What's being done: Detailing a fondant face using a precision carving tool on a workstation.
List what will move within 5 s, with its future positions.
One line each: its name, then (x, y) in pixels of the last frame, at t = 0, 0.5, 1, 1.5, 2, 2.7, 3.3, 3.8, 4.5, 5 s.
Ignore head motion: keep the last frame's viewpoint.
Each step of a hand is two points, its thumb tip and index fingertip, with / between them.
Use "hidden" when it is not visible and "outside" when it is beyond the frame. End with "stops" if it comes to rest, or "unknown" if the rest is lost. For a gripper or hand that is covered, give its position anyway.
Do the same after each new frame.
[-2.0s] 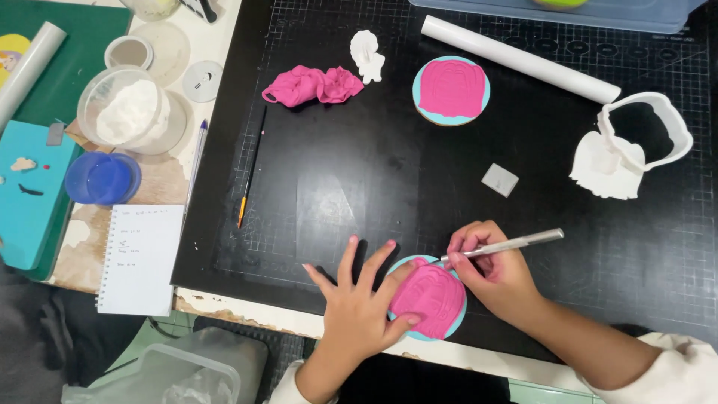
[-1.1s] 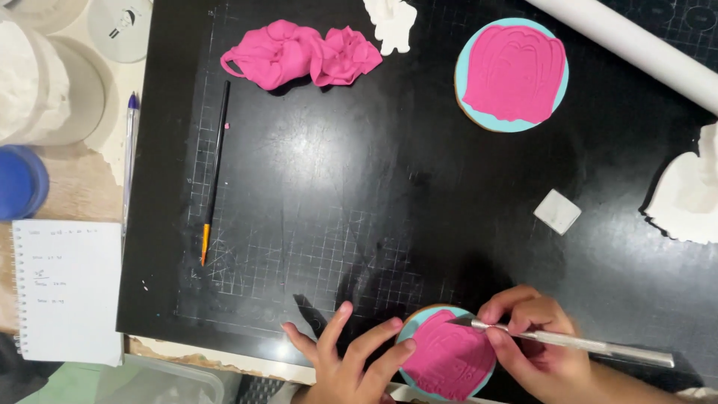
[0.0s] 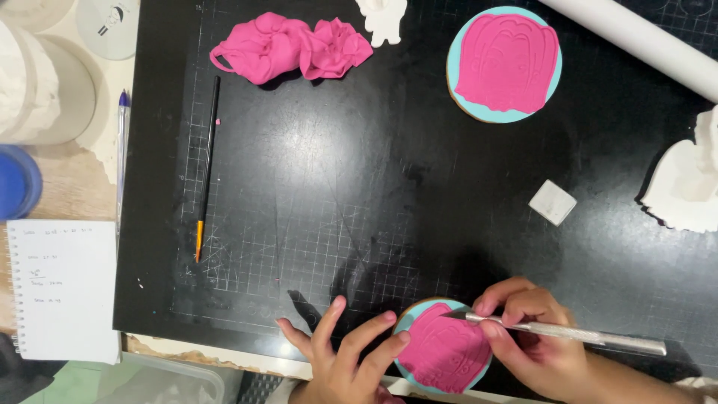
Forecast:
round blue cookie with pink fondant face: (443, 346) (444, 349) (449, 355) (453, 361) (465, 387) (457, 392) (486, 390) (481, 397) (472, 365) (470, 379)
silver craft knife: (556, 332) (553, 332) (584, 313) (600, 319) (647, 328) outside outside outside outside outside
left hand: outside/(408, 334) outside/(408, 334) outside/(443, 319) (459, 392)/(450, 324) outside/(459, 340) outside/(400, 355) (373, 364)/(418, 318) (393, 365)/(439, 347) (400, 343)/(451, 340) (399, 352)/(443, 317)
right hand: (491, 326)/(508, 321) (489, 326)/(505, 323) (518, 312)/(541, 309) (533, 313)/(557, 314) (564, 313)/(591, 312) outside outside outside outside outside

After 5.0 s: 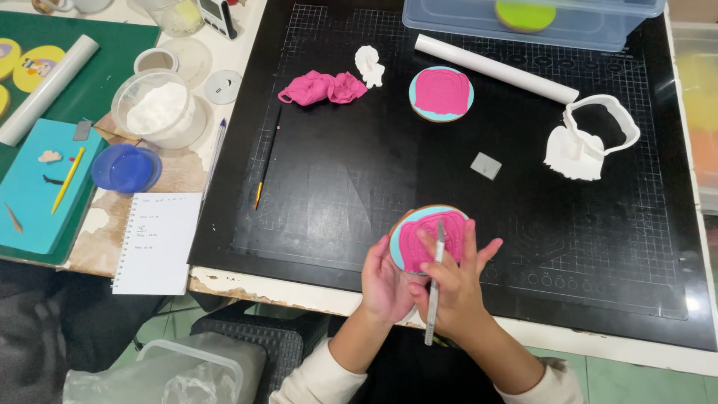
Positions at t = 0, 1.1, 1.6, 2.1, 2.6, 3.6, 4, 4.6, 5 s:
round blue cookie with pink fondant face: (432, 240) (434, 240) (448, 259) (452, 260) (451, 261) (430, 244) (431, 243) (404, 217) (380, 122)
silver craft knife: (434, 283) (430, 286) (536, 233) (498, 245) (490, 239) (509, 249) (502, 259) (548, 241) (565, 229)
left hand: (387, 236)/(414, 213) (389, 237)/(414, 212) (400, 230)/(445, 223) (402, 230)/(446, 226) (402, 230)/(445, 227) (374, 229)/(425, 216) (374, 229)/(427, 216) (350, 196)/(384, 184) (342, 83)/(358, 91)
right hand: (415, 283)/(422, 272) (411, 288)/(415, 266) (546, 239)/(502, 224) (497, 263)/(466, 238) (492, 254)/(448, 232) (507, 269)/(480, 231) (483, 276)/(475, 239) (530, 248)/(522, 218) (558, 231)/(543, 204)

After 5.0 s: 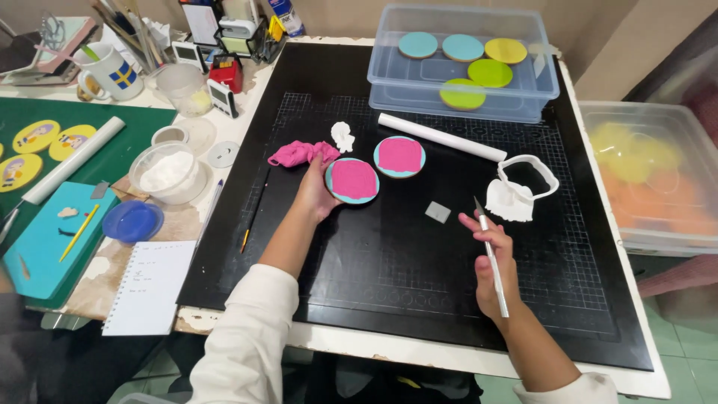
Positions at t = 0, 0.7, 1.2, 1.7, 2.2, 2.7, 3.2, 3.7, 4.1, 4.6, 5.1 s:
round blue cookie with pink fondant face: (352, 181) (365, 183) (364, 185) (411, 247) (443, 245) (439, 257) (436, 256) (421, 259) (408, 265) (393, 259) (394, 261)
silver craft knife: (490, 257) (492, 255) (473, 253) (481, 258) (499, 249) (491, 250) (482, 241) (476, 255) (518, 240) stops
left hand: (320, 151)/(334, 157) (378, 215)/(360, 152) (375, 209)/(376, 155) (432, 283)/(424, 325) (444, 314)/(374, 236) (377, 254)/(415, 241) (396, 257)/(423, 240) (379, 254)/(410, 242) (355, 261)/(397, 244) (352, 262)/(381, 244) (357, 264)/(383, 246)
right hand: (482, 257)/(475, 238) (482, 255)/(476, 236) (456, 250)/(457, 234) (467, 244)/(447, 238) (487, 224)/(453, 220) (491, 230)/(453, 233) (501, 228)/(457, 228) (496, 254)/(457, 242) (540, 240)/(503, 225) stops

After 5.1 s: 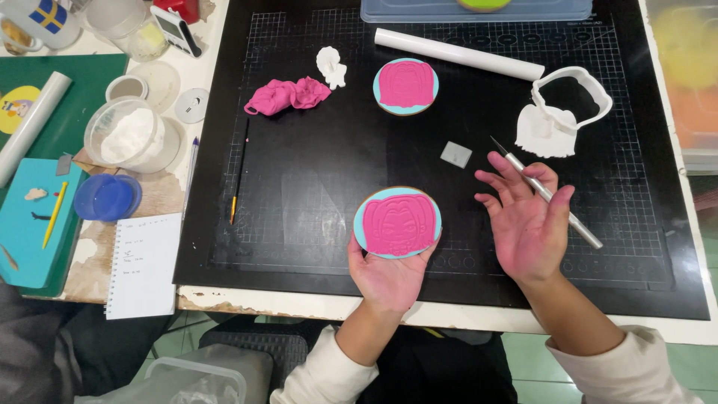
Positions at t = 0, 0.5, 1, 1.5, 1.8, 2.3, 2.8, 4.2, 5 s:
round blue cookie with pink fondant face: (397, 222) (397, 221) (288, 210) (235, 225) (240, 225) (238, 227) (249, 231) (254, 227) (237, 198)
silver craft knife: (546, 193) (546, 193) (549, 194) (546, 193) (548, 195) (545, 194) (536, 196) (489, 198) (440, 217)
left hand: (354, 229)/(383, 205) (354, 230)/(381, 202) (247, 215)/(277, 195) (189, 211)/(233, 205) (195, 225)/(236, 222) (197, 227)/(236, 229) (212, 226)/(245, 226) (236, 220)/(255, 217) (200, 214)/(228, 186)
right hand: (575, 190)/(529, 174) (575, 188)/(528, 173) (578, 190)/(530, 174) (574, 190)/(527, 174) (574, 193)/(528, 176) (572, 189)/(528, 175) (556, 190)/(516, 176) (493, 201)/(475, 178) (427, 220)/(422, 199)

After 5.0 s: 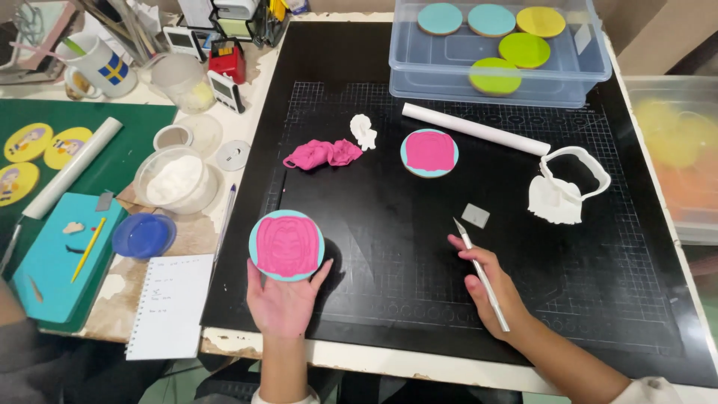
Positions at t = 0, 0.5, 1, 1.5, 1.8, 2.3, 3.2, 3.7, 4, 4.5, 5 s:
round blue cookie with pink fondant face: (286, 246) (300, 189) (336, 164) (338, 169) (337, 170) (340, 169) (391, 171) stops
silver craft knife: (480, 275) (490, 278) (493, 280) (486, 280) (483, 281) (478, 280) (447, 220) (455, 216) (450, 218) (444, 219) (459, 233)
left hand: (251, 260)/(278, 234) (256, 208)/(284, 181) (296, 177)/(321, 153) (300, 184)/(329, 152) (299, 184)/(329, 152) (301, 183)/(333, 152) (348, 174)/(380, 158) stops
right hand: (470, 278)/(460, 257) (478, 279)/(469, 258) (482, 279)/(471, 260) (474, 285)/(461, 260) (470, 286)/(459, 261) (464, 285)/(457, 260) (432, 222)/(440, 213) (442, 221)/(443, 206) (436, 230)/(436, 212) (429, 233)/(429, 213) (448, 241)/(442, 227)

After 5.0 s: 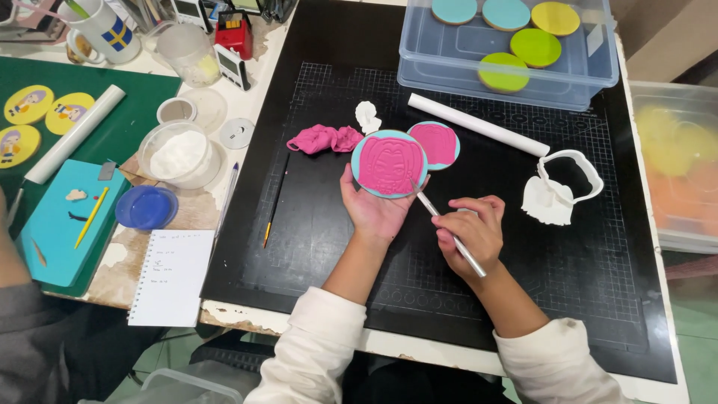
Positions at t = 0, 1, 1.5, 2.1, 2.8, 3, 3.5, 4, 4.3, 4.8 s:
round blue cookie with pink fondant face: (389, 164) (392, 164) (395, 166) (395, 167) (401, 169) (402, 170) stops
silver craft knife: (448, 229) (448, 228) (447, 229) (447, 226) (432, 213) (440, 217) (446, 207) stops
left hand: (345, 163)/(382, 147) (348, 162)/(385, 147) (360, 166)/(386, 153) (364, 163)/(386, 152) (356, 165)/(395, 155) (359, 165)/(395, 155) stops
right hand: (436, 236)/(432, 222) (438, 237)/(433, 222) (434, 236)/(432, 219) (434, 233)/(431, 217) (422, 217)/(428, 207) (426, 219)/(431, 209) (433, 212)/(442, 200) stops

